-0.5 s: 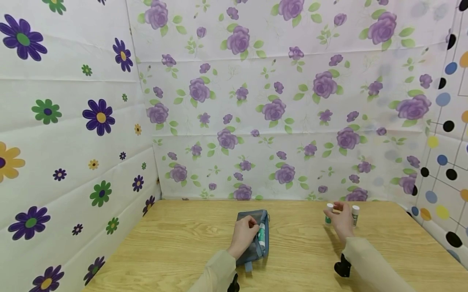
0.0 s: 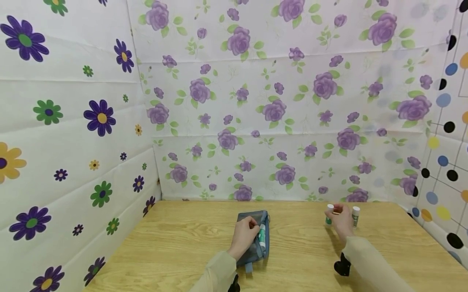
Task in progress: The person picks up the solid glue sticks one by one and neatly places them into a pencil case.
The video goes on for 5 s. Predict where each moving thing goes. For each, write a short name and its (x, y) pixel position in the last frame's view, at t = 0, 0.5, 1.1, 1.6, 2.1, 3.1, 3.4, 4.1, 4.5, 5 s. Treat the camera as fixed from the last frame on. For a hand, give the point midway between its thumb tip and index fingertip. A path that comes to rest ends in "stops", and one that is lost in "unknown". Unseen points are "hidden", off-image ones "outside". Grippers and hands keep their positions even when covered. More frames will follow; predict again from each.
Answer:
green and white glue stick: (329, 214) (329, 214) (324, 214) (319, 213) (317, 214) (308, 215) (305, 216) (297, 218) (294, 220) (289, 221)
right hand: (325, 207) (324, 208) (319, 206) (315, 206) (312, 206) (304, 207) (301, 208) (294, 210) (291, 209) (287, 210)

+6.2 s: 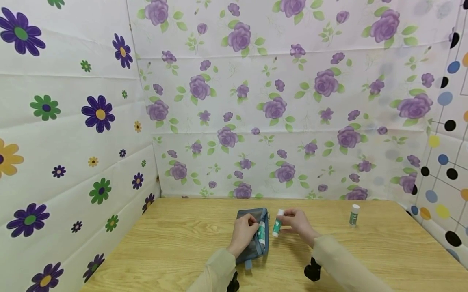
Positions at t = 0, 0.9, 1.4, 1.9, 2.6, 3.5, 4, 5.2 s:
green and white glue stick: (278, 223) (271, 230) (270, 231) (269, 233) (267, 234) (261, 234) stops
right hand: (275, 213) (268, 219) (267, 222) (265, 224) (264, 226) (260, 228) (257, 232) (264, 227)

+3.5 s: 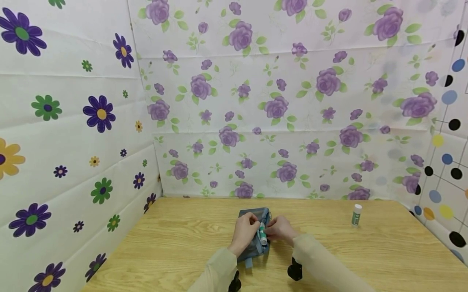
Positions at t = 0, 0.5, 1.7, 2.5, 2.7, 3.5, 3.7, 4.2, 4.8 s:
right hand: (262, 227) (259, 232) (265, 227) (279, 218) (283, 216) (300, 212) (305, 208) (316, 200) (326, 191)

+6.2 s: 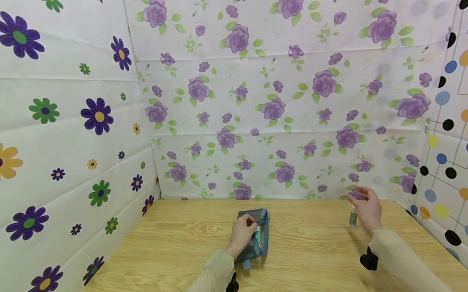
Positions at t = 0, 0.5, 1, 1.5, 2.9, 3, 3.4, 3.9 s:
green and white glue stick: (353, 217) (353, 217) (353, 217) (353, 217) (353, 215) (353, 215) (350, 215) (342, 212)
right hand: (347, 189) (352, 194) (351, 200) (349, 203) (349, 208) (349, 208) (345, 208) (336, 206)

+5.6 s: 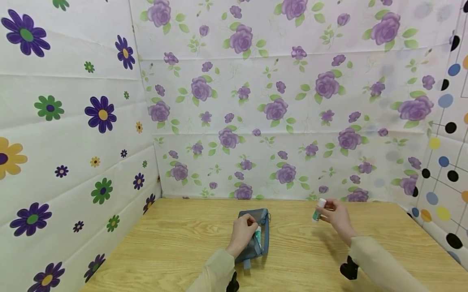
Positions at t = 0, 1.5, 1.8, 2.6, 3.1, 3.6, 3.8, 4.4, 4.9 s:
green and white glue stick: (319, 210) (296, 218) (292, 219) (282, 223) (278, 224) (274, 227) (273, 229) (269, 233) (267, 234)
right hand: (314, 203) (293, 209) (288, 210) (278, 214) (274, 215) (269, 218) (268, 220) (265, 223) (262, 226)

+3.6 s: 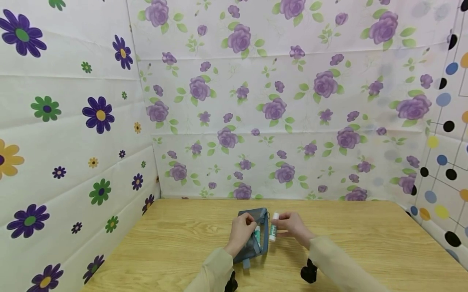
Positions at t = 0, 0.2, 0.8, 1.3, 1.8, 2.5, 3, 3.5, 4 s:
green and white glue stick: (273, 227) (272, 229) (268, 232) (266, 234) (264, 235) (263, 236) stops
right hand: (268, 218) (267, 220) (264, 223) (261, 226) (260, 227) (260, 230) (258, 232) (260, 230) (267, 227)

